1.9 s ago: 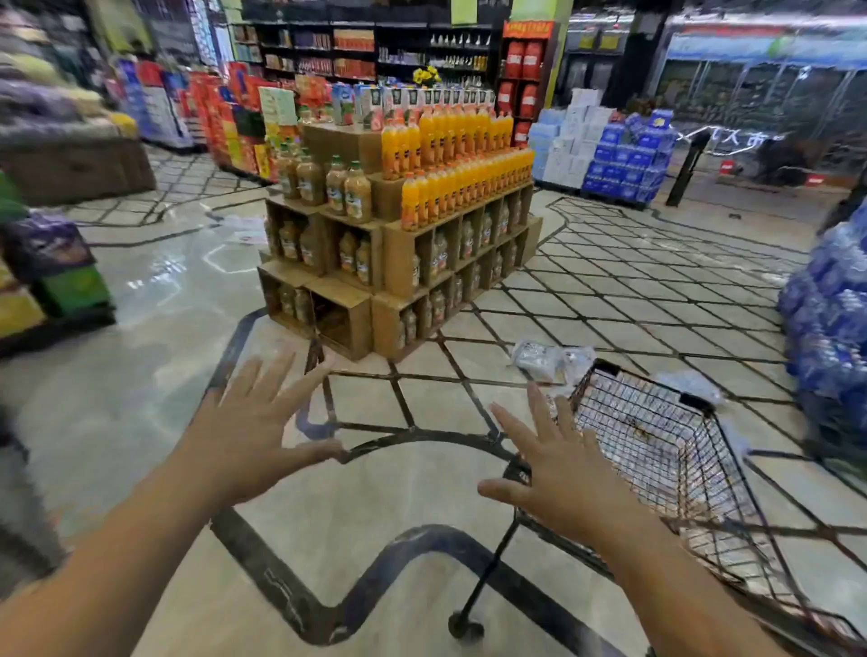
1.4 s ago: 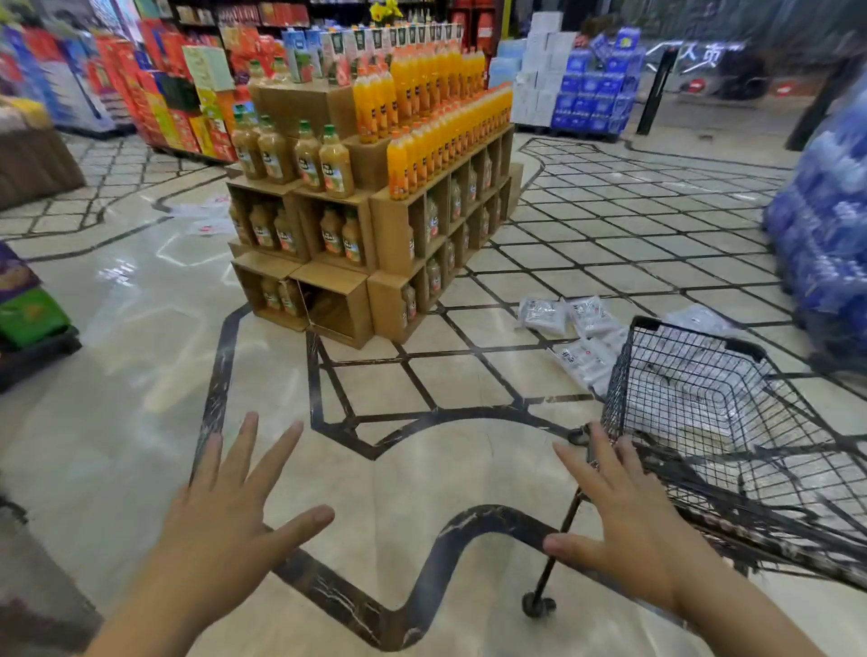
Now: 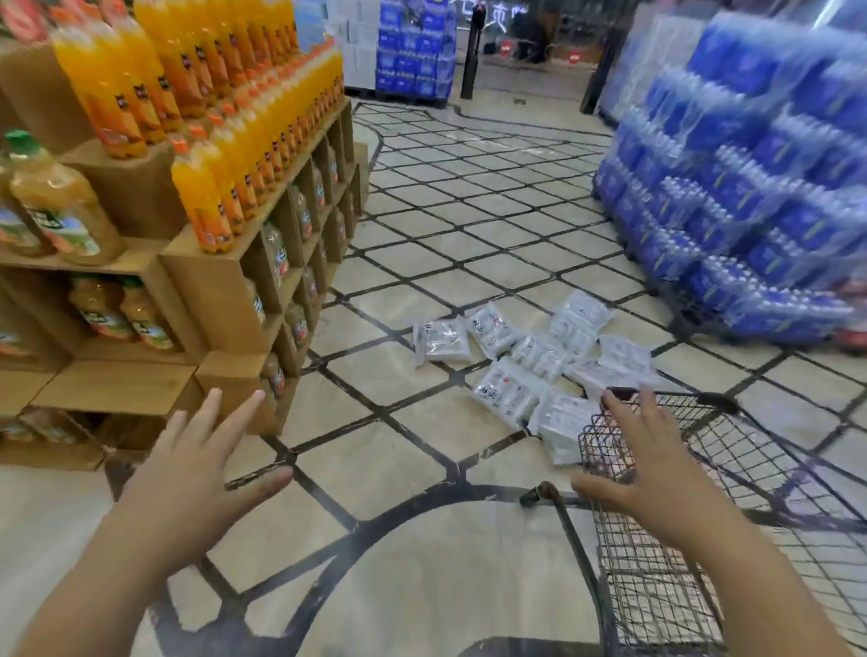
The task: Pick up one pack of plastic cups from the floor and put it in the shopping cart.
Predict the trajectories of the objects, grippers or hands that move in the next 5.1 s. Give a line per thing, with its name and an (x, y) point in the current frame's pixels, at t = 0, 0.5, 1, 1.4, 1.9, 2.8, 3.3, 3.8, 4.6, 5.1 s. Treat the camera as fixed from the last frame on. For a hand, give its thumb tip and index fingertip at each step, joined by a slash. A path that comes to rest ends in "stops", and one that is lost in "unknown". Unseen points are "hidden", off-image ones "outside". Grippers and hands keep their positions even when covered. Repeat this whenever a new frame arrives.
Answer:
clear pack of plastic cups: (509, 393) (509, 393) (509, 393) (509, 393) (509, 393) (509, 393) (509, 393) (504, 388) (548, 270) (620, 218)
left hand: (295, 461)/(262, 377) (422, 307)/(413, 257) (465, 236)/(454, 204) (494, 209)/(495, 195) (529, 192)/(547, 192) (556, 246)/(550, 249) (502, 353)/(498, 344) (487, 387)/(481, 372) (528, 273)/(533, 252) (597, 219)/(607, 199)
right hand: (569, 479)/(608, 384) (578, 387)/(628, 333) (576, 264)/(605, 232) (562, 254)/(598, 233) (559, 257)/(601, 239) (582, 289)/(611, 278) (515, 377)/(535, 372) (503, 411)/(527, 415) (550, 295)/(579, 296) (615, 237)/(655, 244)

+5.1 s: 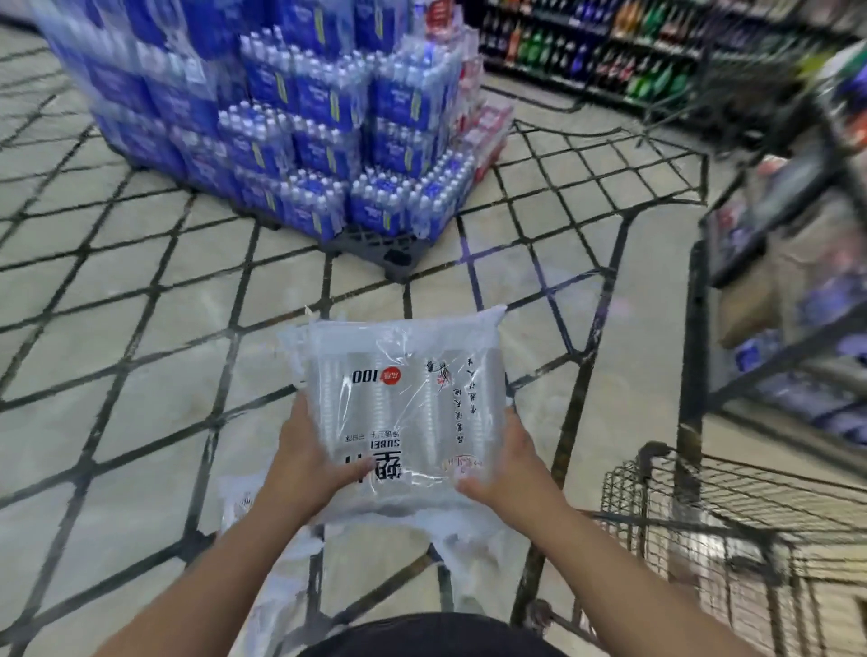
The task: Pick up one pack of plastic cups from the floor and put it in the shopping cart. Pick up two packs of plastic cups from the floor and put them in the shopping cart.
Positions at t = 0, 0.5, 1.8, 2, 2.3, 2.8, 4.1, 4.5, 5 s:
clear pack of plastic cups: (404, 413) (523, 508) outside outside outside outside (789, 599) (765, 591) (765, 591)
left hand: (381, 466)/(337, 390) (481, 536)/(485, 421) outside outside outside outside (788, 635)/(770, 552) outside outside
right hand: (456, 480)/(496, 409) (540, 625)/(655, 581) outside outside outside outside outside/(855, 609) outside outside

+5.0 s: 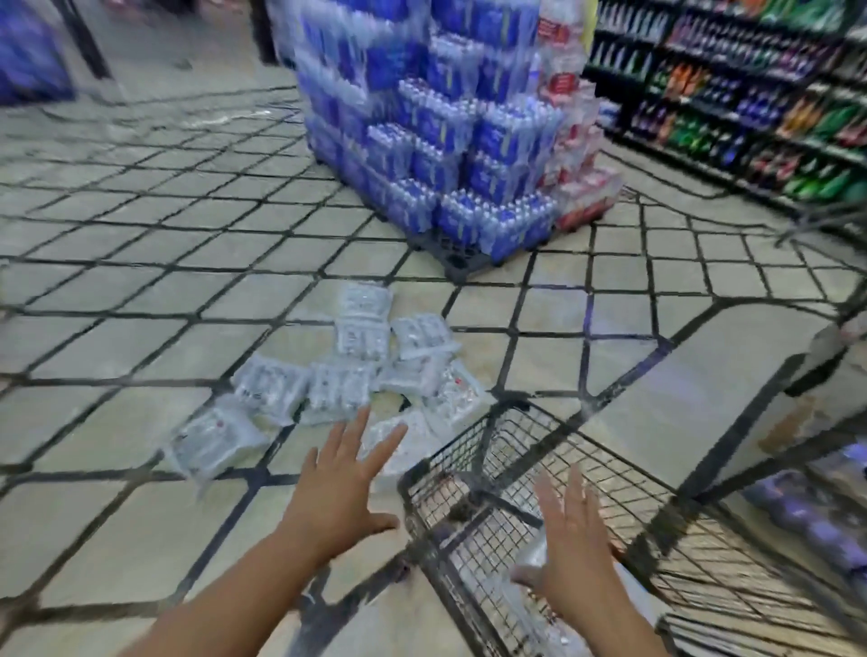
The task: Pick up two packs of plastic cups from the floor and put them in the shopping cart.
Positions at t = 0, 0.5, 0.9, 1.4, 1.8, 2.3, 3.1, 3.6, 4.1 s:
clear twin pack of plastic cups with barcode label: (402, 444) (402, 444) (402, 444) (402, 444) (402, 444) (402, 444) (401, 448) (404, 441) (399, 347)
left hand: (407, 516)/(401, 422) (70, 565)/(20, 454) (113, 492)/(74, 400) (243, 361)/(234, 289) (315, 320)/(331, 268) (364, 296)/(401, 272) (386, 423)/(402, 407) (383, 426)/(401, 400) (380, 324)/(400, 296)
right hand: (497, 565)/(547, 464) (190, 553)/(227, 439) (207, 494)/(237, 398) (321, 370)/(352, 312) (368, 370)/(420, 337) (373, 367)/(430, 365) (388, 459)/(417, 476) (388, 453)/(425, 467) (388, 353)/(440, 359)

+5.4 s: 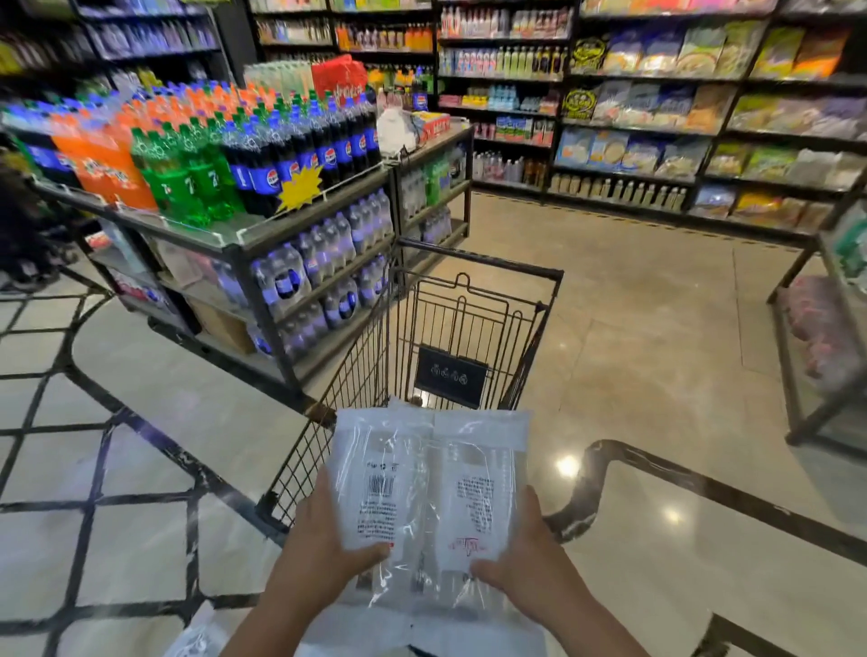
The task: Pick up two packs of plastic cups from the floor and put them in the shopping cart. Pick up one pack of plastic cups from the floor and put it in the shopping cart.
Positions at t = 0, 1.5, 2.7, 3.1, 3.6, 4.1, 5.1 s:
clear twin pack of plastic cups with barcode label: (425, 522) (396, 436) (397, 443) (405, 447) stops
left hand: (390, 553)/(330, 463) (372, 415)/(346, 378) (369, 447)/(344, 403) (269, 549)/(207, 502) outside outside outside
right hand: (468, 576)/(504, 491) (419, 429)/(443, 398) (429, 430)/(423, 383) (361, 461)/(336, 394) outside/(206, 639) outside/(204, 638) outside/(295, 652)

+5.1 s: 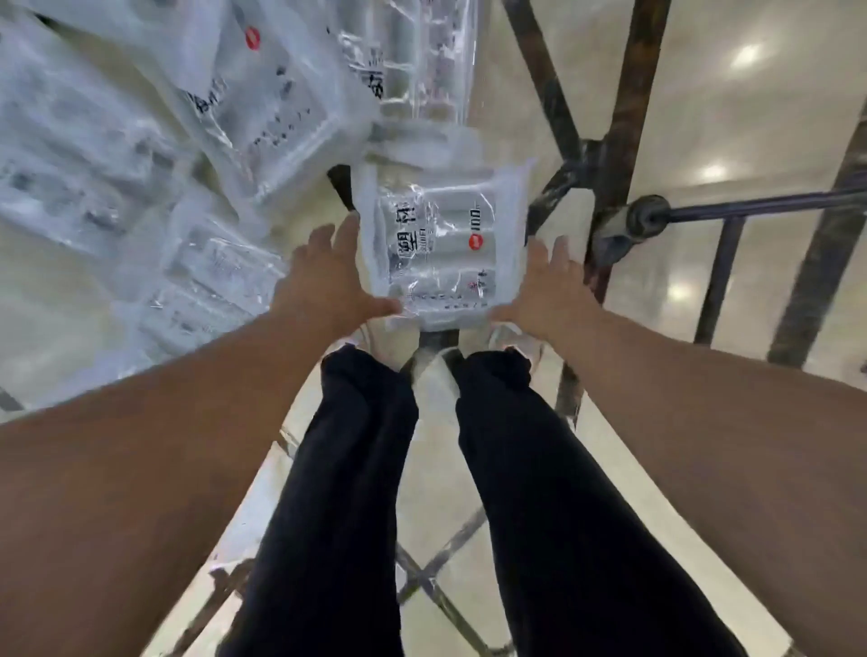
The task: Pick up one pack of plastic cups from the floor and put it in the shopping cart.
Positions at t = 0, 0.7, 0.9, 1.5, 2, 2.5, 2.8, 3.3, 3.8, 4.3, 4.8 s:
clear pack of plastic cups: (440, 244) (433, 245) (423, 260) hidden hidden hidden hidden hidden outside outside outside
left hand: (401, 306)/(351, 211) (429, 299)/(363, 229) (406, 324)/(300, 201) unknown
right hand: (484, 307)/(540, 233) (461, 313)/(510, 233) (453, 345)/(527, 221) unknown

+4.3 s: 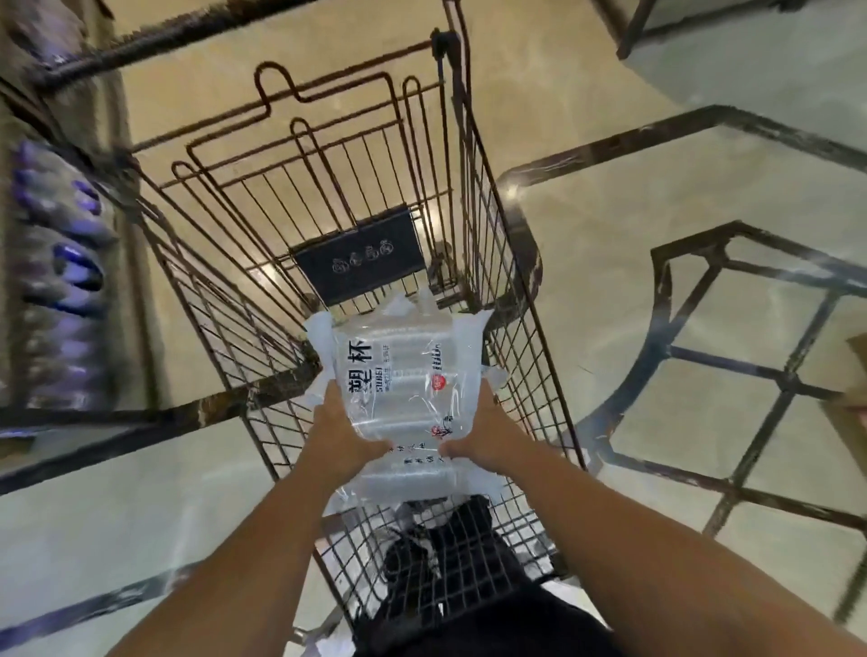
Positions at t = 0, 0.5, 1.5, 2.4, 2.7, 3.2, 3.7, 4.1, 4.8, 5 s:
clear pack of plastic cups: (404, 404) (407, 397) (414, 381) stops
left hand: (397, 445)/(338, 378) (391, 486)/(354, 389) outside outside outside outside outside/(429, 647) outside outside outside
right hand: (441, 455)/(475, 374) (448, 458)/(475, 373) outside outside outside outside outside outside outside outside

